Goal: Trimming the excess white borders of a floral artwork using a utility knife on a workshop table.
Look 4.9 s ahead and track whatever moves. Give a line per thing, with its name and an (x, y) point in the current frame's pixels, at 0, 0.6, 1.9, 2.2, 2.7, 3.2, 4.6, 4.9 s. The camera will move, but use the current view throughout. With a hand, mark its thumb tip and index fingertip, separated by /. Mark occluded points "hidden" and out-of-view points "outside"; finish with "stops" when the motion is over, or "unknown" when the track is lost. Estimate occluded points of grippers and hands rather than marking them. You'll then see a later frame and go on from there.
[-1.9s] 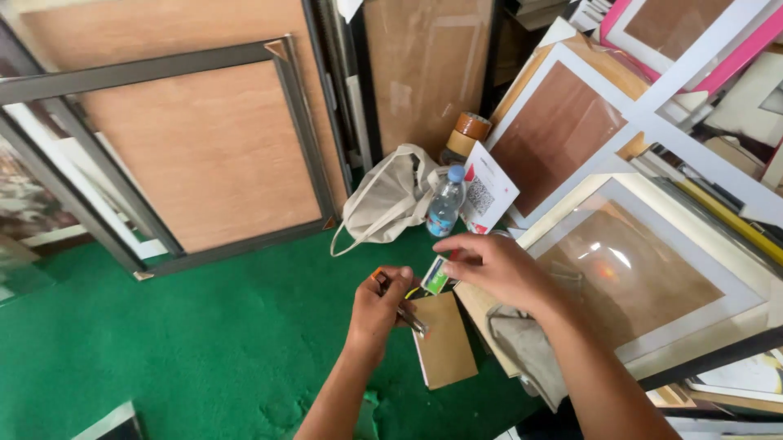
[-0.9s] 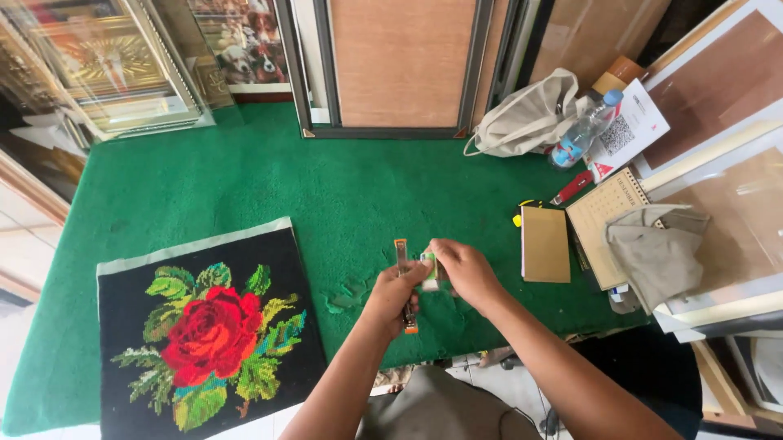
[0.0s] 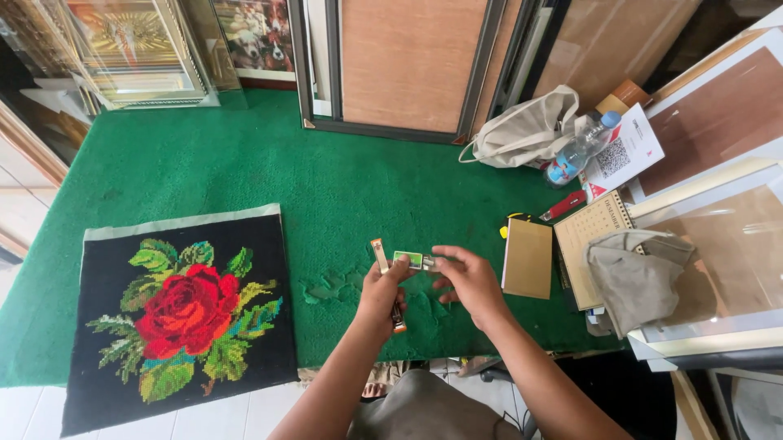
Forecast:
metal stapler with orange ends: (389, 286) (390, 283) (396, 278) (398, 277) (408, 277) (435, 274) (362, 296) (296, 322)
small green staple box: (410, 260) (410, 259) (416, 255) (418, 255) (437, 258) (512, 249) (549, 247) (549, 247)
left hand: (406, 257)/(402, 269) (408, 256)/(402, 267) (415, 252)/(409, 263) (416, 253)/(409, 263) (437, 256)/(430, 265) (459, 262)/(447, 265) (369, 312)/(363, 292) (308, 338)/(301, 317)
right hand: (439, 262)/(434, 250) (434, 269)/(428, 265) (431, 255)/(433, 258) (435, 254)/(436, 258) (438, 261)/(449, 267) (521, 248)/(525, 262) (380, 314)/(380, 308) (308, 339)/(312, 333)

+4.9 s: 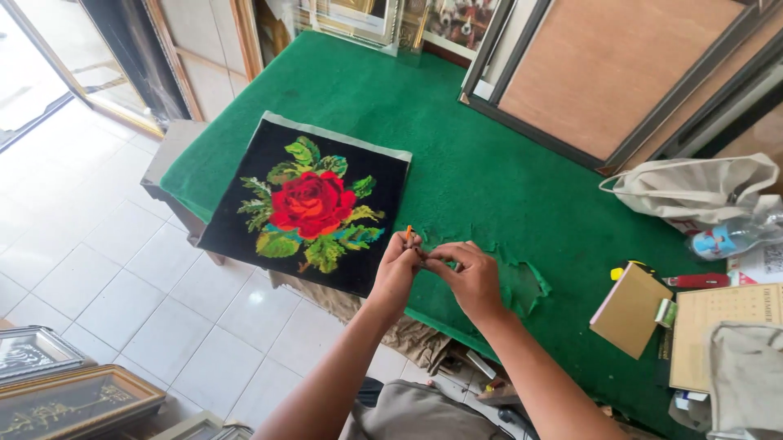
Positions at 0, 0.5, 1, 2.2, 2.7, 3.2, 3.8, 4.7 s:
metal stapler with orange ends: (414, 244) (352, 218) (348, 210) (360, 204) (338, 211) (260, 189) (190, 181) (228, 238)
left hand: (417, 263)/(419, 243) (359, 233)/(358, 212) (348, 224)/(347, 204) (363, 213)/(360, 193) (337, 214)/(326, 196) (274, 194)/(256, 179) (204, 181)/(197, 181) (224, 245)/(232, 230)
right hand: (424, 259)/(429, 257) (356, 235)/(368, 219) (346, 222)/(357, 206) (361, 216)/(364, 204) (359, 227)/(375, 222) (275, 199)/(294, 183) (209, 199)/(234, 186) (240, 243)/(266, 233)

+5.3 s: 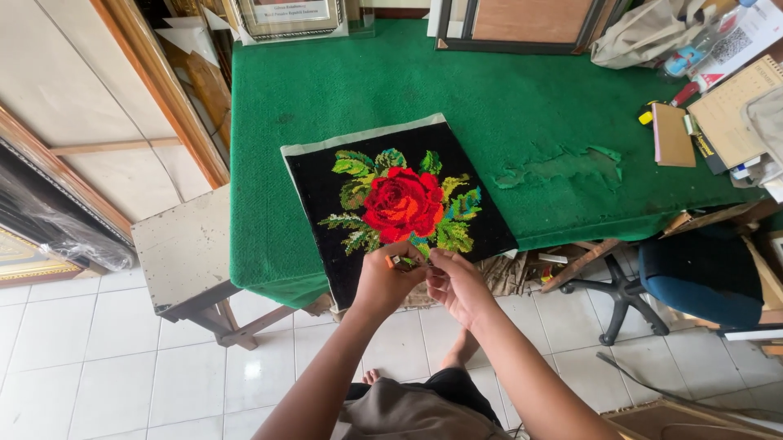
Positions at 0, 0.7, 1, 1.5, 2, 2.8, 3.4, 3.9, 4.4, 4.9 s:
metal stapler with orange ends: (411, 262) (412, 261) (405, 254) (404, 256) (410, 267) (406, 275) (420, 263) (418, 255) (433, 295) (389, 322)
left hand: (428, 276)/(424, 264) (421, 269)/(421, 254) (417, 264)/(412, 249) (424, 260)/(415, 249) (431, 263)/(419, 256) (428, 266)/(416, 264) (425, 270)/(415, 257) (425, 270)/(410, 263) (403, 296)/(392, 290) (348, 284)/(358, 293)
right hand: (431, 254)/(431, 253) (426, 257)/(432, 240) (451, 238)/(452, 236) (426, 236)/(455, 224) (429, 243)/(448, 241) (434, 248)/(450, 240) (444, 256)/(446, 244) (435, 260)/(451, 241) (425, 281)/(429, 287) (389, 296)/(376, 311)

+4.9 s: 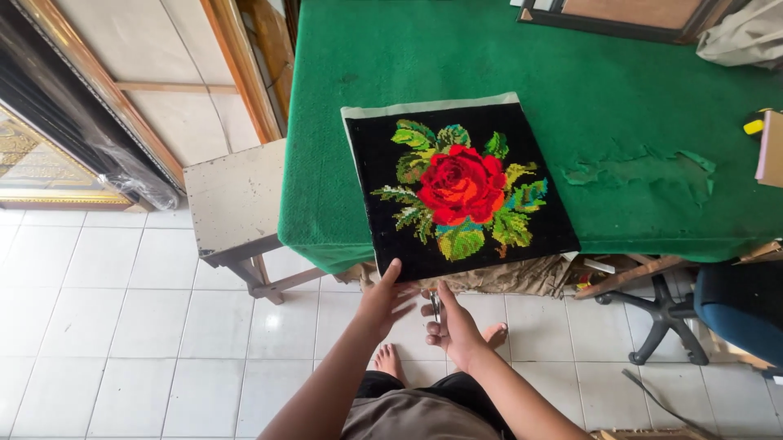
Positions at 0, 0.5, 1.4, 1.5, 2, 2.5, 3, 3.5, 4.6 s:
metal stapler with orange ends: (436, 307) (419, 303) (437, 296) (443, 295) (434, 295) (432, 289) (431, 293) (426, 290) (459, 299)
left hand: (399, 261)/(405, 271) (402, 260)/(392, 265) (395, 257)/(392, 266) (405, 259)/(409, 274) (409, 257)/(409, 266) (408, 255)/(406, 268) (432, 251)/(431, 272) (434, 253)/(421, 274) (433, 267)/(426, 279)
right hand: (441, 280)/(422, 293) (414, 275)/(406, 286) (435, 263)/(426, 283) (442, 263)/(431, 282) (427, 259)/(423, 279) (423, 253)/(429, 274) (424, 259)/(425, 275) (426, 252)/(420, 278) (445, 268)/(450, 276)

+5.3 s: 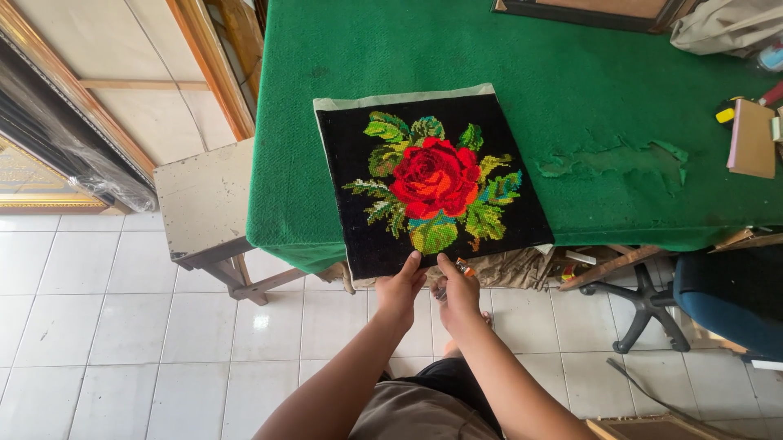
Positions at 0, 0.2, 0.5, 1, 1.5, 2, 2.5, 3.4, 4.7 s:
metal stapler with orange ends: (450, 279) (452, 283) (438, 293) (437, 280) (434, 281) (440, 283) (473, 272) (554, 262) (514, 290)
left hand: (419, 254)/(416, 264) (417, 254)/(417, 261) (420, 256)/(420, 264) (420, 250)/(416, 261) (447, 249)/(429, 254) (447, 270)/(427, 256) (434, 251)/(437, 262) (473, 237)/(462, 251) (474, 267)/(469, 268)
right hand: (436, 250)/(444, 265) (437, 250)/(446, 267) (436, 261)/(424, 273) (424, 246)/(430, 263) (427, 244)/(430, 265) (419, 250)/(422, 271) (458, 250)/(464, 261) (545, 240)/(544, 252) (495, 270)/(502, 275)

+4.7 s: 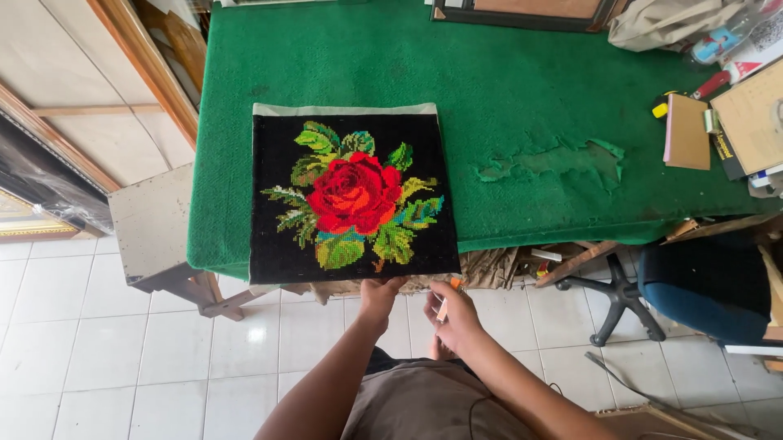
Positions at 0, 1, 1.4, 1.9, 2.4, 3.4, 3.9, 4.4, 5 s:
metal stapler with orange ends: (448, 299) (423, 308) (415, 293) (412, 290) (410, 288) (449, 291) (472, 279) (457, 295) (443, 285)
left hand: (408, 280)/(403, 281) (390, 257)/(400, 264) (392, 257)/(396, 267) (392, 256)/(395, 267) (390, 251)/(400, 267) (390, 259)/(392, 273) (428, 250)/(432, 270) (425, 250)/(422, 269) (429, 247)/(418, 267)
right hand: (428, 281)/(437, 285) (415, 281)/(418, 288) (409, 259)/(407, 274) (402, 258)/(406, 273) (393, 261)/(397, 272) (433, 270)/(438, 281) (448, 256)/(459, 270) (463, 276)/(453, 279) (437, 260)/(432, 270)

